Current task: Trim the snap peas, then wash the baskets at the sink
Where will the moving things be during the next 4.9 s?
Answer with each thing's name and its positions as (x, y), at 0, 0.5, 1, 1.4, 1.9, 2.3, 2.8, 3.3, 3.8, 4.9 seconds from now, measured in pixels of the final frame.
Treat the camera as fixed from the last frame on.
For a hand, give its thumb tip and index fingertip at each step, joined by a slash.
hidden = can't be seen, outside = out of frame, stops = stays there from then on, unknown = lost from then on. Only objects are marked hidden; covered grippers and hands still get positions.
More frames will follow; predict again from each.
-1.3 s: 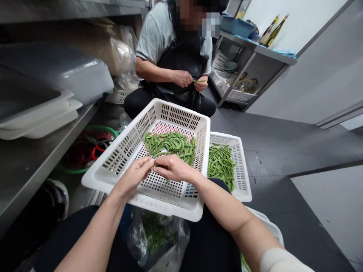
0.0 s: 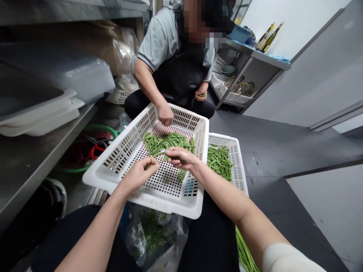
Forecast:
handful of snap peas: (167, 157) (163, 160) (163, 161) (159, 162) (168, 168) (212, 145) hidden hidden hidden hidden
handful of snap peas: hidden hidden hidden hidden hidden hidden hidden (177, 166) (166, 161) (170, 152)
snap pea trimmings: (149, 165) hidden hidden hidden (154, 157) (165, 205) hidden hidden hidden hidden
left hand: (162, 165)/(156, 170) (161, 172)/(154, 177) (152, 155)/(147, 165) (162, 158)/(151, 166) (155, 157)/(153, 163) (165, 214)/(155, 217) unknown
right hand: (162, 153)/(170, 155) (157, 161)/(165, 160) (164, 162)/(162, 161) (157, 167)/(166, 171) (161, 156)/(161, 163) (210, 134)/(209, 133) (191, 163)/(188, 160) (181, 175)/(178, 175) (164, 156)/(163, 152) (172, 149)/(173, 145)

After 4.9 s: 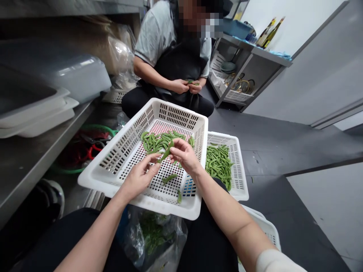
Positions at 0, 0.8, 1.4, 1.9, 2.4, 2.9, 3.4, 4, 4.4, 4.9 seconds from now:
handful of snap peas: (167, 153) (165, 166) (166, 178) (166, 162) (164, 163) (162, 164) (181, 144) (171, 172) (166, 177) (169, 178)
left hand: (159, 163)/(160, 162) (156, 156)/(153, 166) (148, 165)/(150, 163) (160, 173)/(156, 179) (153, 171)/(151, 177) (160, 161)/(154, 172) (140, 151)/(137, 158) (163, 172)/(156, 178) (161, 173)/(154, 179) (163, 176)/(155, 184)
right hand: (169, 149)/(171, 145) (157, 151)/(162, 155) (170, 180)/(170, 179) (157, 158)/(166, 158) (157, 167)/(160, 165) (157, 171)/(161, 169) (168, 150)/(172, 148) (169, 182)/(172, 183) (163, 185)/(171, 180) (170, 184)/(169, 183)

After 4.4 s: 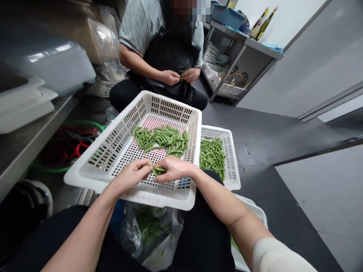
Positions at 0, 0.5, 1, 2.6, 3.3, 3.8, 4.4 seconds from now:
handful of snap peas: (158, 171) (162, 172) (165, 154) (171, 153) (157, 157) (174, 140) (162, 158)
left hand: (153, 168)/(146, 174) (155, 170)/(147, 178) (150, 164)/(143, 170) (142, 160)/(144, 161) (149, 162)/(145, 169) (151, 160)/(152, 169) (151, 154)/(141, 167)
right hand: (156, 179)/(164, 174) (163, 178)/(162, 177) (160, 157)/(162, 156) (173, 153)/(172, 151) (154, 161)/(154, 159) (163, 140)/(170, 141) (148, 163)/(154, 163)

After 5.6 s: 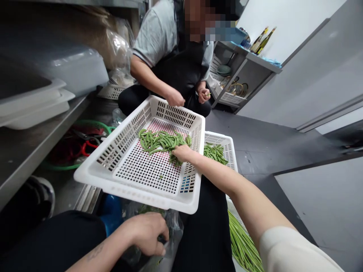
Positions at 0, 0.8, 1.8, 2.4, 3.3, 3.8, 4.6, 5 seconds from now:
handful of snap peas: (174, 157) (167, 159) (171, 161) (160, 158) (167, 154) (164, 161) (160, 159) (168, 158)
left hand: (161, 253)/(170, 245) (162, 168)/(159, 174) (141, 151)/(141, 157) (160, 152)/(157, 162) (157, 162)/(155, 170) (159, 166)/(158, 172) (160, 152)/(153, 163) (156, 150)/(150, 159)
right hand: (177, 155)/(175, 155) (163, 150)/(168, 154) (170, 157)/(163, 156) (154, 165)/(162, 167) (157, 150)/(162, 149) (155, 152)/(160, 154) (151, 164)/(161, 163) (160, 147)/(158, 152)

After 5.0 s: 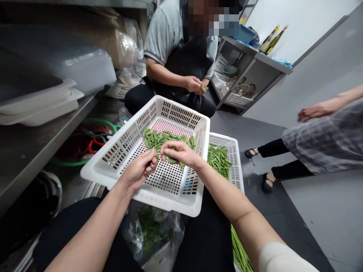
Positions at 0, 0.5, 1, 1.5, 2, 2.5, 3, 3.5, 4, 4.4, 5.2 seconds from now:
handful of snap peas: (172, 159) (170, 152) (165, 159) (166, 162) (162, 159) (170, 151) (175, 163) (191, 139) hidden hidden hidden
handful of snap peas: hidden hidden hidden hidden hidden hidden hidden hidden (174, 158) (166, 157) (162, 148)
snap pea trimmings: hidden hidden hidden hidden hidden (159, 165) (157, 162) (155, 159) (147, 161) (151, 165) (149, 157)
left hand: (161, 151)/(154, 160) (153, 155)/(150, 157) (159, 157)/(152, 164) (164, 159)/(157, 166) (159, 161)/(159, 162) (165, 156)/(162, 165) (166, 156)/(157, 168) (162, 148)/(158, 155) (153, 154)/(155, 153) (166, 164)/(163, 166) (160, 154)/(159, 155)
right hand: (164, 148)/(163, 152) (173, 156)/(172, 156) (162, 162)/(164, 165) (159, 166)/(164, 165) (157, 161)/(164, 163) (173, 142)/(177, 146) (161, 159)/(167, 164) (185, 127)/(185, 131) (175, 163)/(175, 163) (165, 150)/(168, 154) (168, 150)/(171, 152)

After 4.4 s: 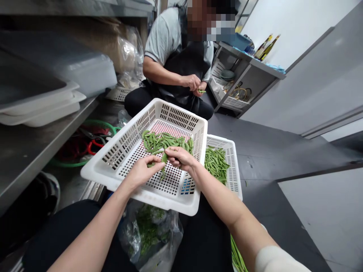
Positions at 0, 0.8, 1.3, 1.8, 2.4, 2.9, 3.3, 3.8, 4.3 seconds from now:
handful of snap peas: (164, 157) (161, 149) (168, 159) (167, 159) (180, 143) (159, 157) (163, 160) (170, 148) (169, 150)
snap pea trimmings: (150, 165) (149, 158) (148, 157) (147, 157) (143, 154) hidden hidden hidden hidden
left hand: (165, 163)/(162, 166) (159, 154)/(157, 155) (159, 157)/(162, 156) (161, 153)/(155, 159) (142, 145)/(144, 149) (144, 151)/(142, 157) (161, 160)/(154, 167) (157, 159)/(155, 162) (164, 156)/(160, 165)
right hand: (164, 151)/(167, 155) (167, 150)/(169, 152) (163, 149)/(165, 158) (161, 162)/(163, 165) (176, 134)/(176, 138) (158, 163)/(160, 163) (162, 163)/(162, 163) (166, 146)/(167, 147) (170, 138)/(169, 148)

